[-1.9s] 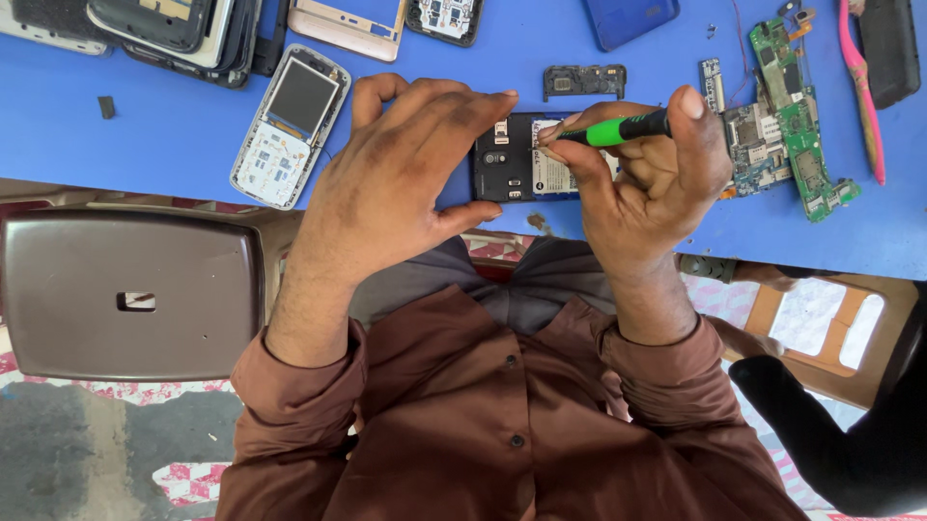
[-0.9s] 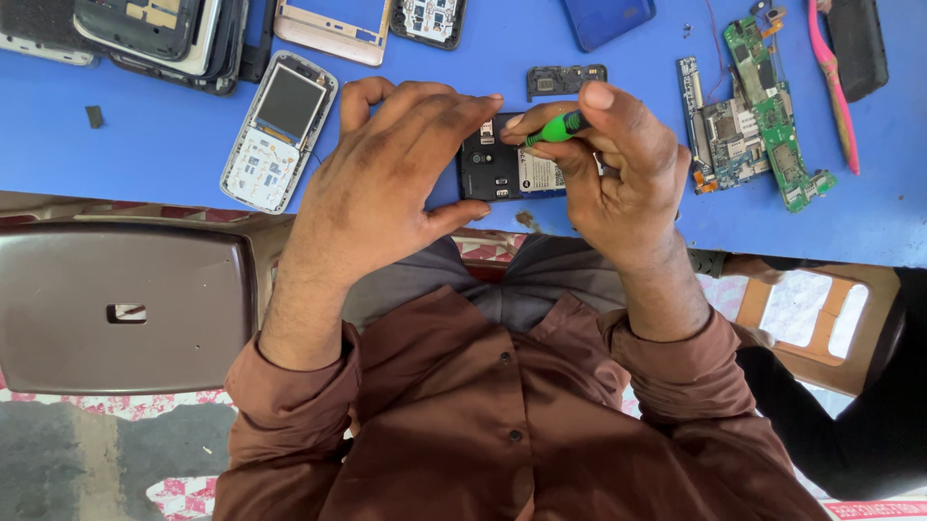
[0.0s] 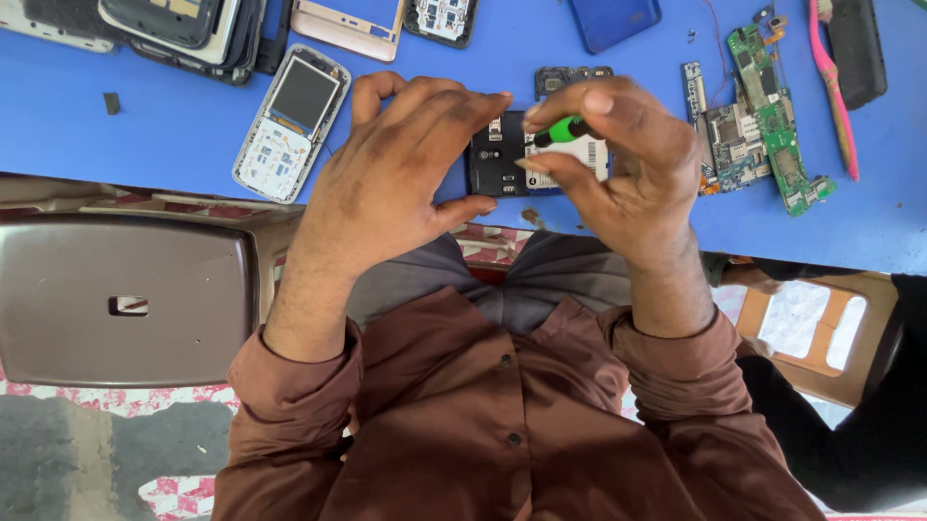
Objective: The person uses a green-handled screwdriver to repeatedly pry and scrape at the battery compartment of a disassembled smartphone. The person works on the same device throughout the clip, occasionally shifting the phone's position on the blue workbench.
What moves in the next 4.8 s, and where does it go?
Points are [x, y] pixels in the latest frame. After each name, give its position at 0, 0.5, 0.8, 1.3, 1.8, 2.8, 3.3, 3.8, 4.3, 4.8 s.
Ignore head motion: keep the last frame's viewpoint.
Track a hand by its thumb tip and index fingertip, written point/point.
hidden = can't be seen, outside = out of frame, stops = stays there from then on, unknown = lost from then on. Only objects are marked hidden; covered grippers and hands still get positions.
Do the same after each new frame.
green and black screwdriver: [565, 130] [560, 141] [573, 123] [569, 116] [566, 125] [575, 127] [603, 117] [621, 124] [691, 106] [693, 101]
left hand: [486, 217]/[503, 100] [488, 215]/[502, 96] [486, 216]/[502, 99] [486, 220]/[503, 101] [487, 222]/[501, 109] [496, 227]/[505, 112] [496, 171]/[487, 121] [493, 153]/[485, 149] [534, 165]/[529, 146] [520, 155]/[518, 157]
right hand: [537, 156]/[589, 91] [563, 136]/[566, 111] [549, 143]/[605, 74] [554, 122]/[608, 61] [540, 173]/[601, 93] [565, 126]/[618, 79] [580, 131]/[655, 72] [580, 137]/[711, 86] [656, 110]/[801, 72] [658, 100]/[799, 76]

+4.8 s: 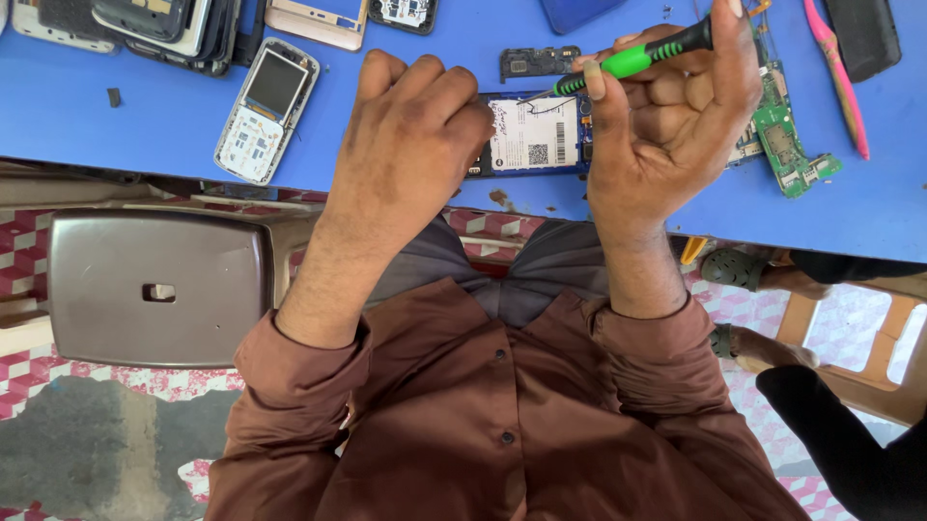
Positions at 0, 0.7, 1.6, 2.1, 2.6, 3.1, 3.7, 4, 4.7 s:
green and black screwdriver: [627, 62] [592, 85] [589, 104] [571, 114] [551, 119] [502, 127] [490, 132] [500, 117] [496, 114]
left hand: [471, 129]/[468, 131] [416, 123]/[405, 122] [451, 196]/[424, 67] [456, 182]/[428, 67] [454, 182]/[428, 69] [453, 179]/[429, 74] stops
right hand: [598, 66]/[725, 26] [564, 97]/[678, 28] [572, 109]/[673, 53] [553, 128]/[644, 56] [530, 138]/[612, 68] [478, 147]/[528, 82] [470, 160]/[492, 97] [484, 149]/[508, 70] [499, 132]/[500, 86]

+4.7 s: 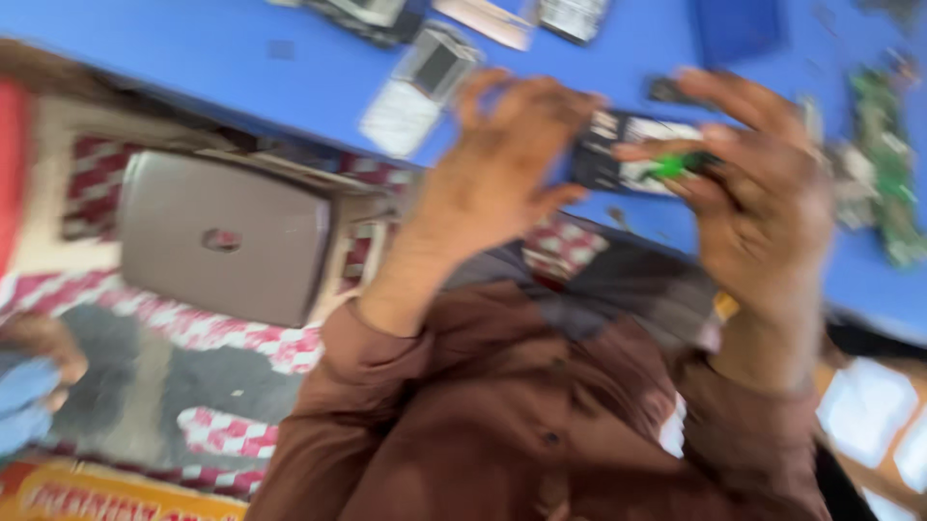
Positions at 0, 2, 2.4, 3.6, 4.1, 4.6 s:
green and black screwdriver: [671, 166] hidden hidden [700, 151] [685, 155] [669, 159]
left hand: [578, 203]/[592, 107] [607, 207]/[620, 138] [605, 198]/[618, 121] [611, 199]/[619, 134] [582, 200]/[602, 150] [596, 201]/[606, 142]

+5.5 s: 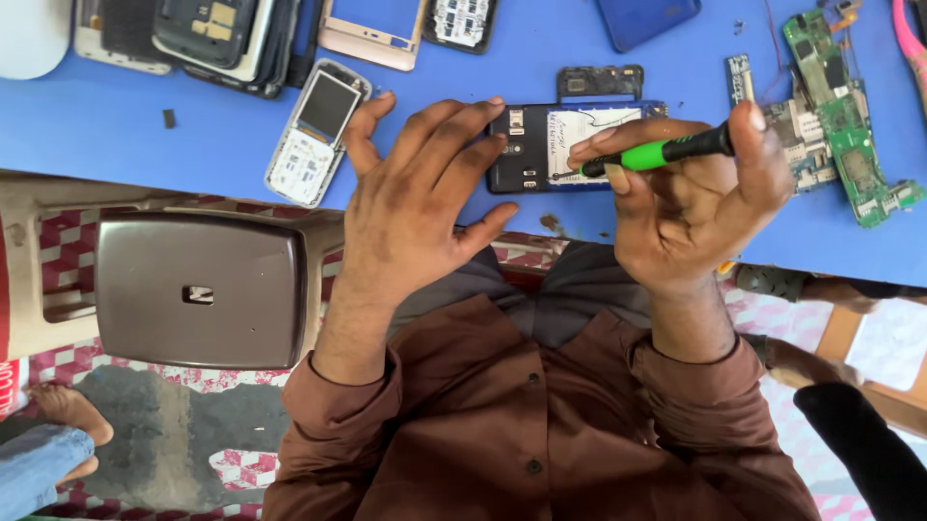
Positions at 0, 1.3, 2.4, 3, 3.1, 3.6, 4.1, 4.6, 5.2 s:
green and black screwdriver: [645, 155] [664, 144] [667, 125] [664, 112] [657, 104] [601, 77] [585, 76] [565, 85] [554, 81]
left hand: [508, 215]/[493, 150] [424, 180]/[416, 175] [450, 185]/[432, 178] [437, 173]/[424, 167] [443, 181]/[424, 158] [492, 224]/[464, 92] [488, 214]/[466, 90] [486, 205]/[467, 92] [485, 207]/[462, 92]
right hand: [623, 160]/[753, 111] [640, 139]/[779, 114] [634, 133]/[776, 104] [632, 110]/[781, 80] [624, 105]/[776, 67] [563, 91]/[675, 31] [554, 85]/[656, 26] [532, 96]/[627, 32] [518, 89]/[603, 33]

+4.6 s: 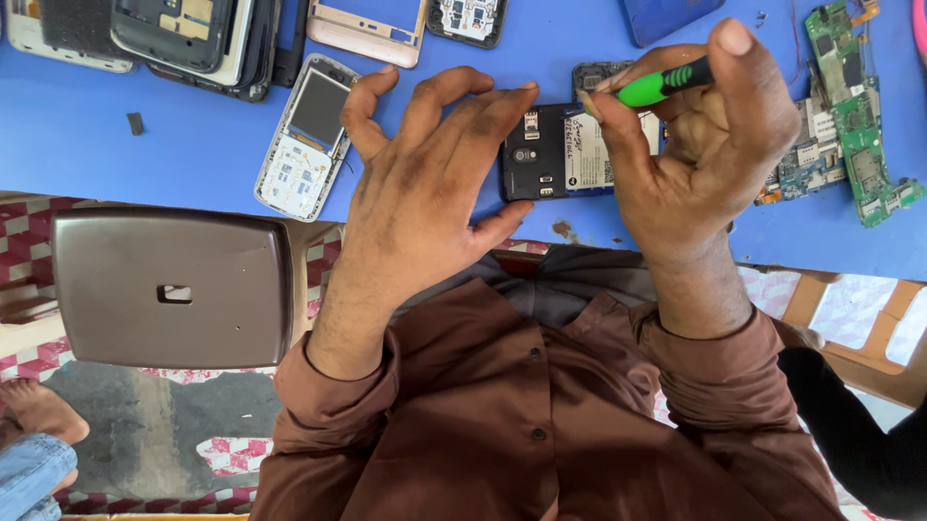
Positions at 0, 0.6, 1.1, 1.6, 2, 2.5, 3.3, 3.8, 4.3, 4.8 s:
green and black screwdriver: [643, 90] [630, 85] [641, 95] [632, 85] [604, 104] [592, 99] [621, 101] [628, 95] [628, 99] [636, 96]
left hand: [529, 209]/[527, 88] [529, 212]/[523, 89] [529, 218]/[523, 94] [526, 214]/[522, 94] [523, 214]/[520, 88] [520, 215]/[488, 40] [520, 222]/[495, 49] [518, 220]/[494, 55] [515, 222]/[495, 58] [518, 221]/[509, 78]
right hand: [594, 95]/[741, 41] [580, 87]/[708, 39] [595, 79]/[724, 49] [590, 93]/[707, 19] [579, 109]/[630, 50] [566, 108]/[610, 56] [574, 114]/[680, 39] [584, 116]/[697, 38] [600, 97]/[703, 46] [595, 121]/[724, 50]

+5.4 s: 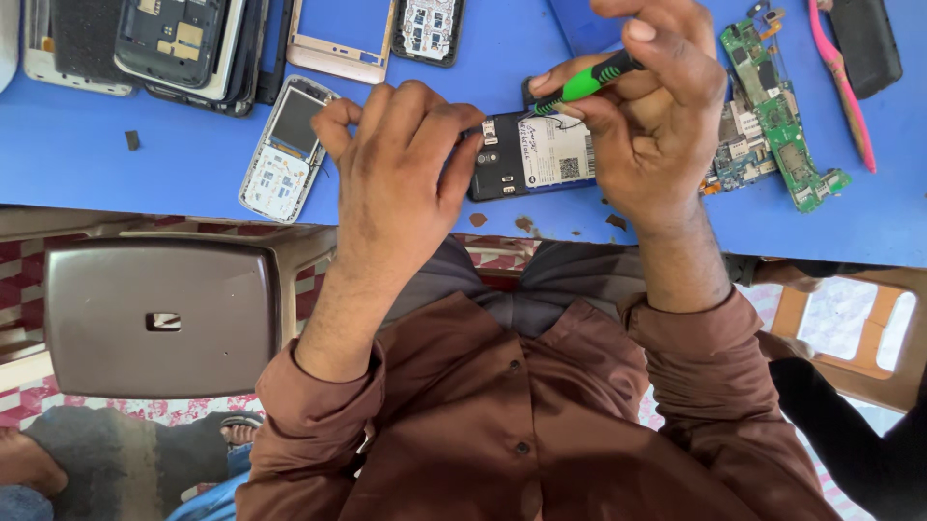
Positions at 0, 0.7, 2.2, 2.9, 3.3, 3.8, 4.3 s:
green and black screwdriver: [582, 84] [657, 53] [645, 55] [554, 43] [554, 40] [519, 51] [524, 46]
left hand: [479, 137]/[476, 117] [532, 125]/[520, 119] [418, 158]/[426, 163] [415, 145]/[413, 120] [423, 129]/[416, 91] [431, 126]/[420, 78] [491, 174]/[424, 79]
right hand: [577, 76]/[637, 35] [632, 77]/[749, 17] [617, 69]/[727, 7] [539, 58]/outside [532, 66]/outside [485, 99]/outside [503, 62]/outside

